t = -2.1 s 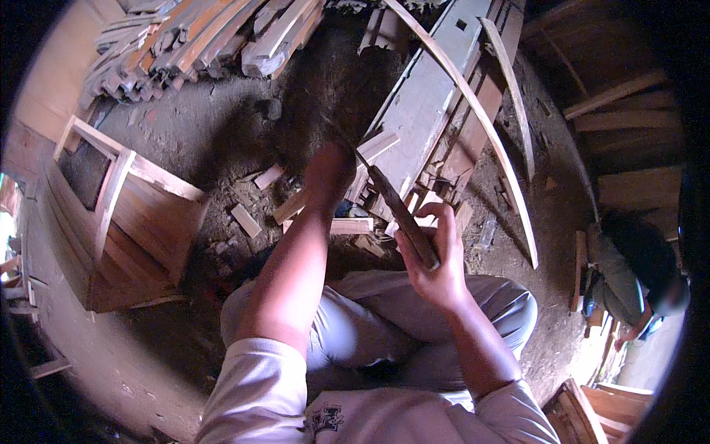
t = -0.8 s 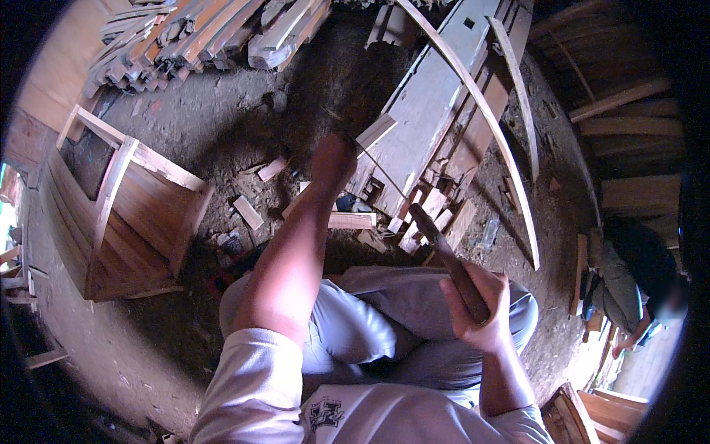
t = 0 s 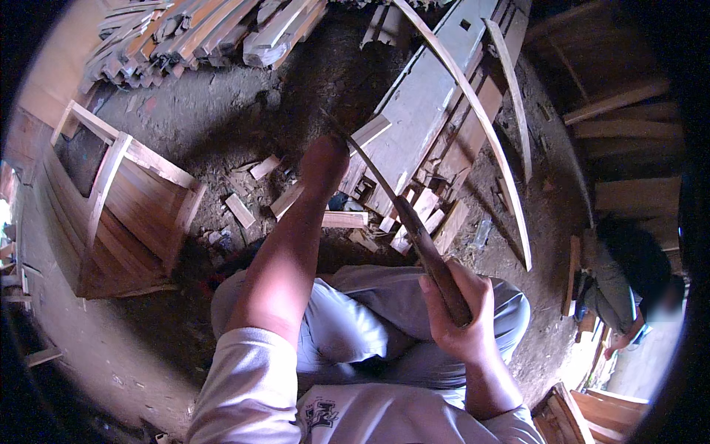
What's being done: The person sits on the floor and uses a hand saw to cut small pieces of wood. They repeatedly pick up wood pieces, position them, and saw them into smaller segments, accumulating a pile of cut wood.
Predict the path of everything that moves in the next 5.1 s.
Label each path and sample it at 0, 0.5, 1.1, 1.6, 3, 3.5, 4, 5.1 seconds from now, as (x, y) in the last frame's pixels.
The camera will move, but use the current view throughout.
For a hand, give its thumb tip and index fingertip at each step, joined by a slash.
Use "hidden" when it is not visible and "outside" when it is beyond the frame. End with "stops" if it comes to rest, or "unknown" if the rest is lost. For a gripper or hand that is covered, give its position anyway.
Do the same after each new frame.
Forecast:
hand saw with wooden handle: (396, 200) (382, 182) (381, 177) (398, 218) (348, 137) (355, 142) (405, 221) (411, 220)
right hand: (427, 283)/(441, 291) (410, 258)/(423, 267) (412, 245)/(424, 254) (426, 298)/(436, 302) (394, 192)/(402, 204) (389, 200)/(398, 213) (431, 292)/(435, 298) (459, 302)/(460, 304)

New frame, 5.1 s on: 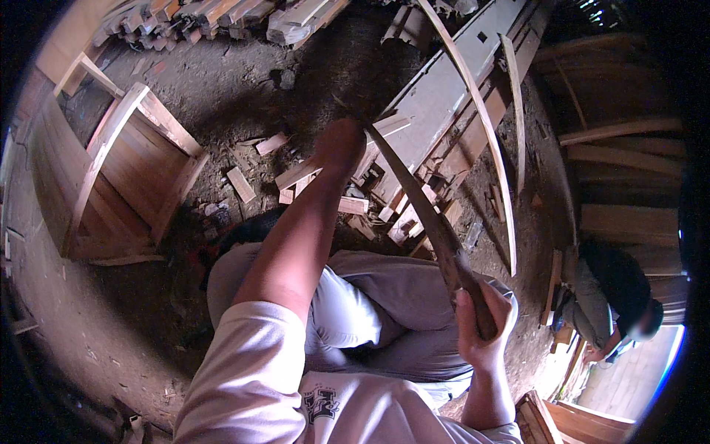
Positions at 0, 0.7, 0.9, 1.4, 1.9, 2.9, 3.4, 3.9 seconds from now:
hand saw with wooden handle: (423, 208) (409, 196) (412, 198) (412, 177) (416, 175) (404, 194) (435, 238) (434, 235)
right hand: (462, 288)/(462, 291) (427, 259)/(433, 265) (440, 269)/(445, 278) (434, 257)/(442, 260) (426, 258)/(440, 265) (421, 273)/(428, 271) (464, 342)/(469, 342) (470, 344)/(479, 343)

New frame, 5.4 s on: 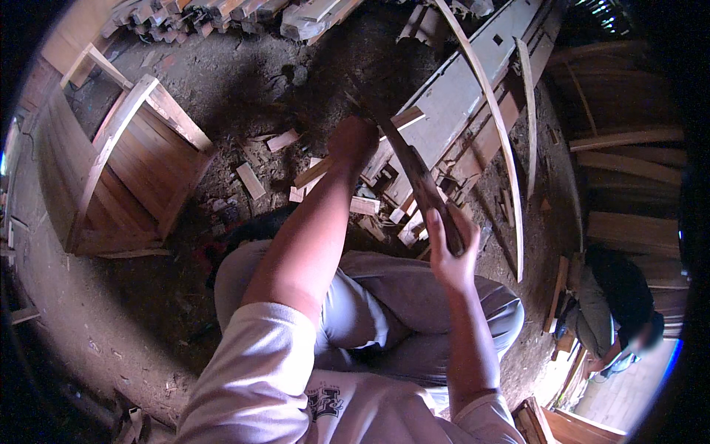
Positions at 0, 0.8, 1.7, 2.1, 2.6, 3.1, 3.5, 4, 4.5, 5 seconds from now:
hand saw with wooden handle: (402, 150) (391, 118) (433, 215) (480, 250) (398, 121) (394, 124) (436, 230) (463, 248) (472, 259) (429, 186)
right hand: (437, 214)/(439, 222) (422, 169)/(424, 181) (453, 297)/(460, 287) (496, 372)/(496, 366) (430, 172)/(431, 185) (422, 181)/(427, 192) (464, 310)/(467, 317) (493, 361)/(495, 368) (515, 384)/(506, 380) (457, 257)/(459, 275)

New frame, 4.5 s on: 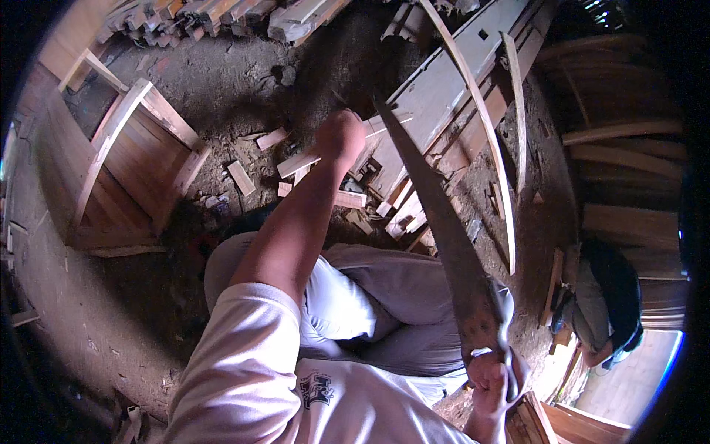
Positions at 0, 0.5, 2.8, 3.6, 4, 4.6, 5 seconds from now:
hand saw with wooden handle: (455, 246) (408, 174) (375, 140) (410, 199) (397, 163) (446, 269) (406, 152)
right hand: (504, 371)/(497, 368) (438, 243)/(442, 262) (394, 208)/(400, 213) (435, 271)/(435, 275) (420, 231)/(427, 243) (473, 392)/(473, 394) (430, 211)/(432, 226)

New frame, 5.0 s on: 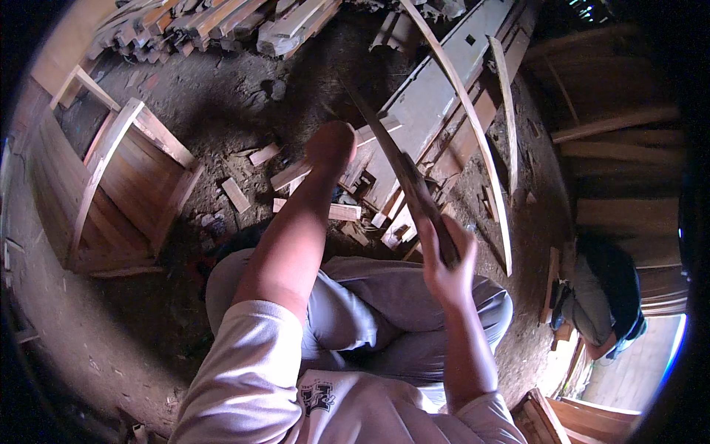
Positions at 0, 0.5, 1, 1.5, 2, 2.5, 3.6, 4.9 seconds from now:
hand saw with wooden handle: (398, 164) (368, 133) (394, 214) (447, 285) (371, 137) (380, 161) (387, 279) (395, 286)
short flat wood strip: (335, 152) (336, 151) (334, 154) (331, 148) (334, 155) (336, 154) (357, 141) (357, 192)
left hand: (344, 133)/(337, 139) (349, 134)/(344, 137) (343, 136)/(339, 136) (338, 134)/(333, 135) (344, 136)/(340, 138) (351, 136)/(344, 137) (376, 114)/(354, 144) (404, 162)/(370, 183)
right hand: (425, 223)/(428, 237) (391, 178)/(396, 195) (414, 287)/(423, 294) (469, 396)/(475, 396) (394, 186)/(399, 200) (397, 215)/(402, 229) (418, 392)/(415, 374) (409, 228)/(415, 218)

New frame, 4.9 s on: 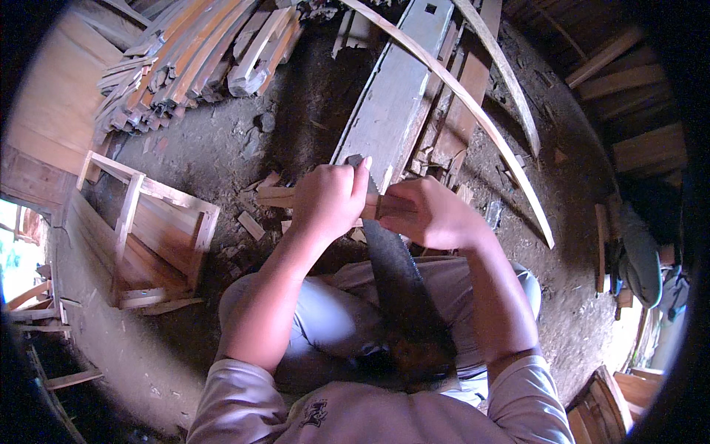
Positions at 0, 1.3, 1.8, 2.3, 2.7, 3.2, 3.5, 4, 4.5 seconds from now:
short flat wood strip: (331, 202) (315, 192) (281, 219) (292, 240) (292, 235) (274, 220) (305, 223) (310, 227) (266, 220)
short flat wood strip: (303, 246) (303, 246) (303, 246) (303, 246) (316, 244) (307, 231) (338, 232) (361, 238) (338, 238)
short flat wood strip: (330, 224) (330, 224) (330, 224) (330, 224) (330, 224) (330, 224) (324, 227) (332, 235) (291, 233)
left hand: (368, 160)/(347, 189) (337, 135)/(327, 173) (268, 155)/(281, 178) (299, 204)/(274, 195) (294, 215)/(278, 206) (290, 219)/(290, 210) (324, 225)/(324, 217) (323, 226)/(321, 211) (289, 231)/(291, 206)
right hand: (389, 225)/(399, 213) (404, 194)/(415, 185) (374, 234)/(395, 201) (376, 230)/(394, 205) (382, 227)/(401, 203) (389, 222)/(408, 201) (384, 223)/(404, 202) (381, 226)/(400, 206) (398, 214)/(417, 196)

